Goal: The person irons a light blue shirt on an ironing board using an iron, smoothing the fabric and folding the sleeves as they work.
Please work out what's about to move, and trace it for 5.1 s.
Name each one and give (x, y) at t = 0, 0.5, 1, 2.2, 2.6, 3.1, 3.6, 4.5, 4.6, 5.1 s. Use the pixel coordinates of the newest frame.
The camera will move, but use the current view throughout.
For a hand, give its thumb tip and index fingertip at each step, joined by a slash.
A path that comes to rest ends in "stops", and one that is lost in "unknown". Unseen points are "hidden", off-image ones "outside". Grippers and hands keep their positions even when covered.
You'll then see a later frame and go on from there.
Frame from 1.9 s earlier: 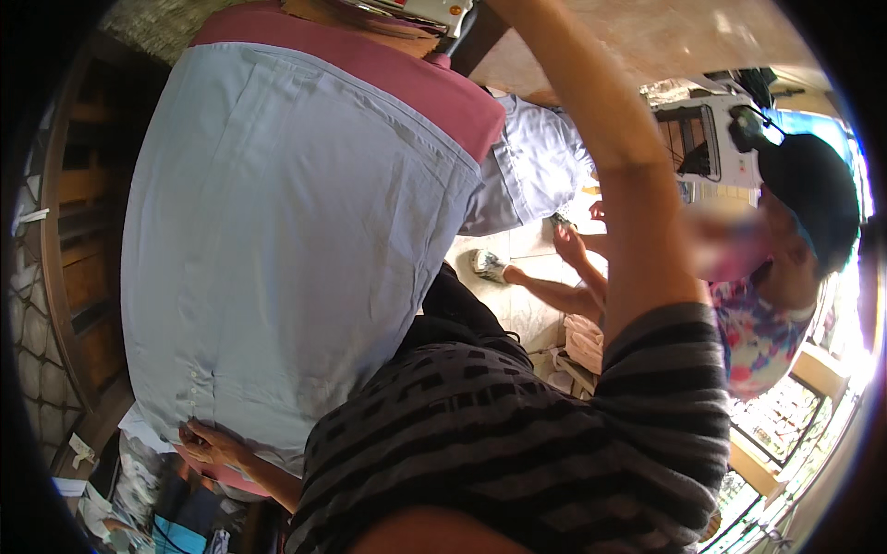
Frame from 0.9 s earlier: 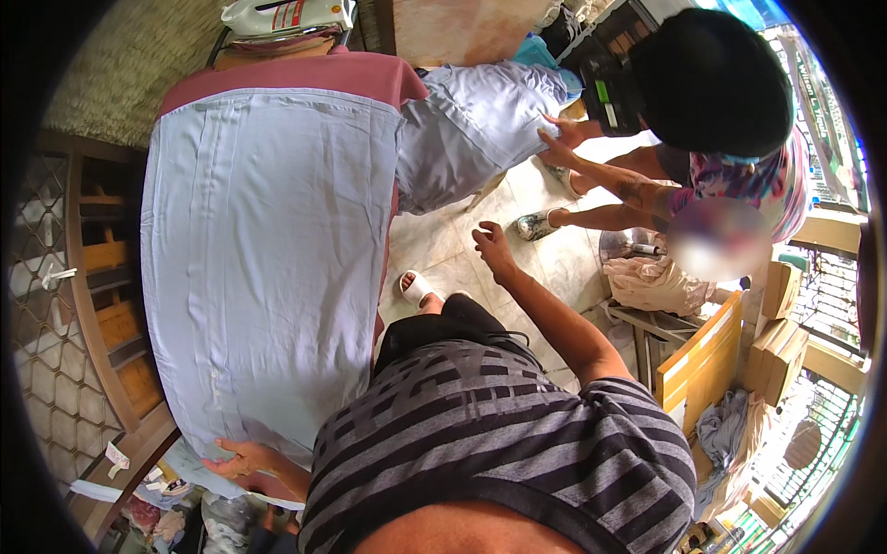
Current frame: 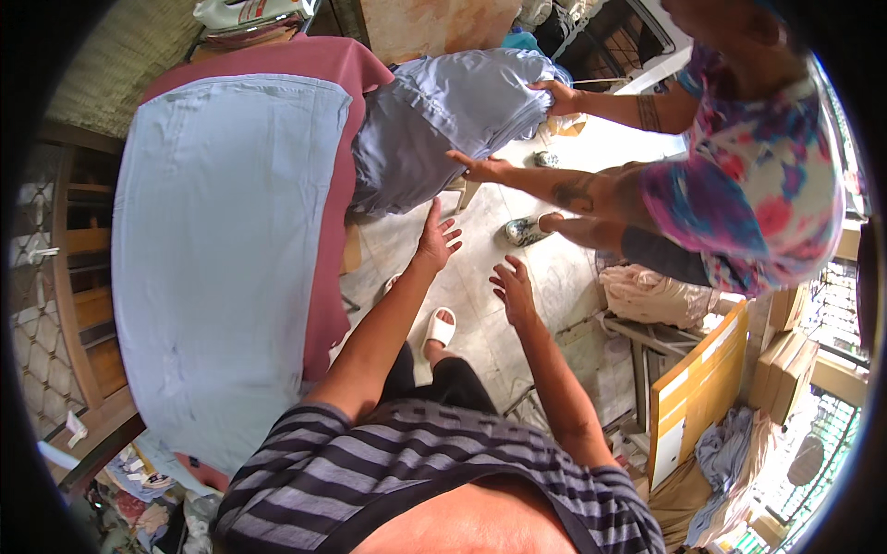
stack of grey-blue garments: (443, 122) (449, 99) (441, 62) (672, 0) (672, 0) hidden hidden hidden hidden hidden
left hand: (434, 199)/(438, 212) (401, 164)/(411, 160) (395, 156)/(399, 154) (542, 367)/(567, 368) (519, 111)/(528, 139) (478, 114)/(484, 107) (230, 235)/(195, 234) (207, 304)/(185, 344) (205, 306)/(182, 348) (232, 418)/(227, 449)
right hand: (497, 266)/(504, 257) (504, 310)/(513, 305) (487, 255)/(496, 246) (443, 241)/(437, 237) (472, 199)/(484, 195) (454, 156)/(462, 144) (213, 126)/(196, 125) (212, 123)/(192, 110) (216, 122)/(197, 111) (209, 117)/(193, 103)

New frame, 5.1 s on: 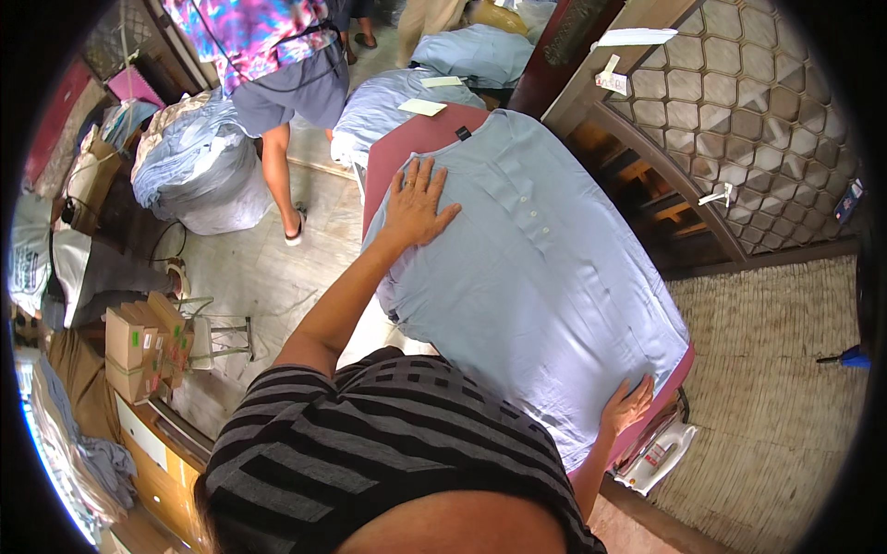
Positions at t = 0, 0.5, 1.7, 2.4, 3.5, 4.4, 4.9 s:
white clothes iron: (657, 457) (657, 457) (643, 360) (569, 282) (595, 276) (587, 229) (565, 187)
left hand: (455, 207)/(440, 168) (504, 234)/(512, 199) (492, 177)/(475, 163) (491, 172)/(478, 167) (524, 232)/(524, 193) (503, 156)/(496, 147) (504, 153)/(492, 151)
right hand: (628, 380)/(648, 375) (625, 382)/(647, 374) (656, 348)/(665, 345) (566, 279)/(587, 279) (595, 272)/(614, 272) (590, 234)/(610, 232) (567, 189)/(587, 185)

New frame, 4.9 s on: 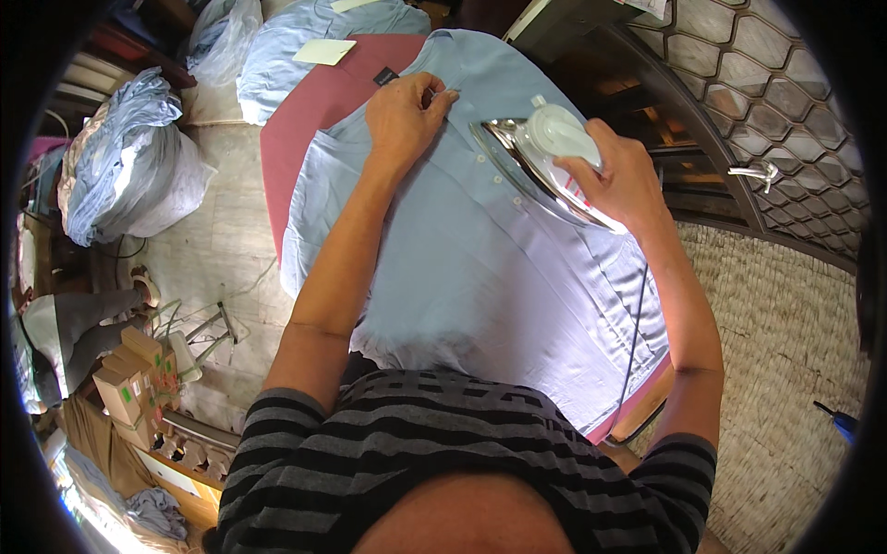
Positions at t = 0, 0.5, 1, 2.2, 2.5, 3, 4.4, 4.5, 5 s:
white clothes iron: (554, 166) (550, 155) (550, 286) (378, 211) (341, 186) (365, 236) (338, 223) (332, 221) (392, 172)
light blue buttoned shirt: (478, 235) (478, 235) (478, 235) (498, 267) (491, 256) (494, 269) (487, 247) (489, 249) (475, 236)
left hand: (455, 96)/(438, 93) (418, 121)/(398, 119) (362, 144)/(358, 116) (313, 236)/(300, 242) (302, 225)/(297, 230) (296, 224)/(295, 225) (306, 230)/(301, 239) (306, 234)/(301, 242) (307, 241)/(299, 246)
right hand: (557, 159)/(586, 148) (542, 127)/(569, 124) (565, 269)/(577, 261) (371, 193)/(405, 185) (322, 167)/(356, 145) (350, 220)/(386, 201) (338, 223)/(370, 207) (339, 227)/(371, 209) (391, 151)/(430, 159)

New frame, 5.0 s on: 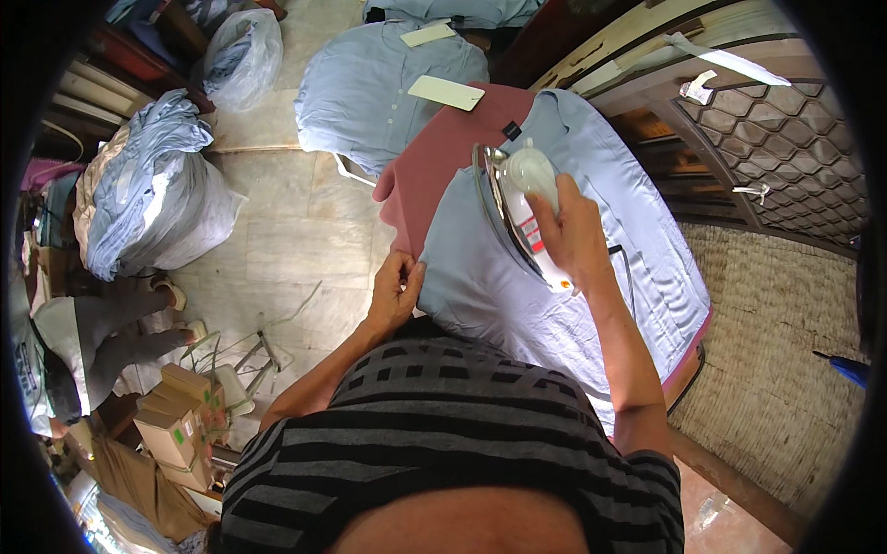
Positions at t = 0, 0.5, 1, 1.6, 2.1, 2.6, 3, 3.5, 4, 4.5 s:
white clothes iron: (528, 212) (534, 216) (531, 220) (518, 219) (513, 213) (644, 197) (631, 168) (620, 159) (603, 161) (581, 165)
left hand: (422, 267)/(412, 272) (448, 203)/(431, 193) (454, 170)/(446, 167) (444, 164)/(441, 157) (454, 122)/(451, 118) (553, 100)/(538, 85) (555, 140)/(554, 127) (575, 245)/(590, 225) (578, 264)/(596, 240) (476, 187)/(482, 171)
right hand: (532, 197)/(555, 202) (539, 201)/(559, 205) (530, 202)/(551, 203) (521, 209)/(542, 208) (524, 208)/(542, 203) (651, 189)/(657, 186) (635, 153)/(639, 153) (623, 152)/(629, 145) (607, 151)/(612, 141) (591, 169)/(600, 150)

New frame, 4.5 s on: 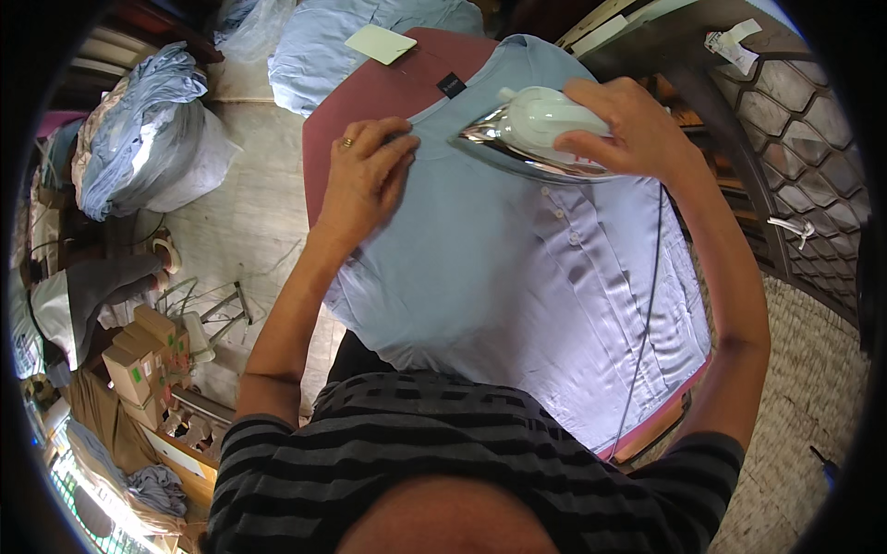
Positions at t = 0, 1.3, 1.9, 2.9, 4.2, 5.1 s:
white clothes iron: (546, 137) (395, 199) (380, 248) (498, 316) (510, 308) (491, 220)
left hand: (406, 155)/(412, 135) (346, 224)/(332, 212) (301, 188)/(303, 179) (505, 134)/(520, 126) (497, 136)/(508, 134) (474, 118)/(502, 111)
right hand: (558, 143)/(580, 119) (391, 186)/(439, 175) (378, 241)/(427, 234) (523, 308)/(521, 301) (547, 306)/(538, 298) (517, 202)/(515, 208)

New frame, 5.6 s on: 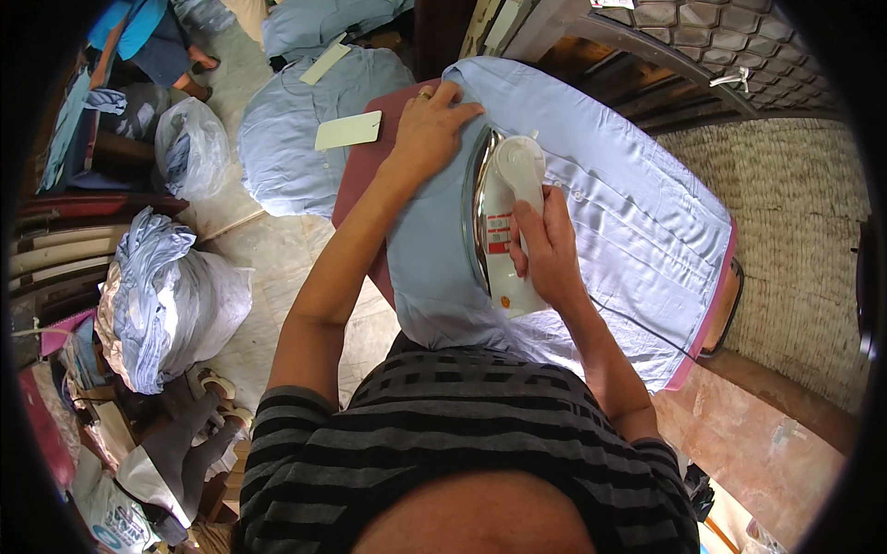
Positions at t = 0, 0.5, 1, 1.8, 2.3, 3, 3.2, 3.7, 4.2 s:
white clothes iron: (511, 219) (512, 227) (666, 337) (685, 299) (725, 325) stops
left hand: (450, 123)/(480, 110) (442, 120)/(472, 107) (527, 204)/(535, 169) (594, 251)/(591, 208) (609, 252)/(614, 219) (697, 255)/(702, 257) (707, 259)/(707, 257) (686, 288)/(702, 271) (534, 311)/(540, 283)
right hand: (521, 204)/(520, 203) (520, 213)/(522, 210) (692, 333)/(684, 333) (701, 300)/(706, 287) (746, 312)/(738, 318) (689, 321)/(693, 321) (682, 320)/(685, 323) (686, 324)/(699, 314) (675, 339)/(694, 331)

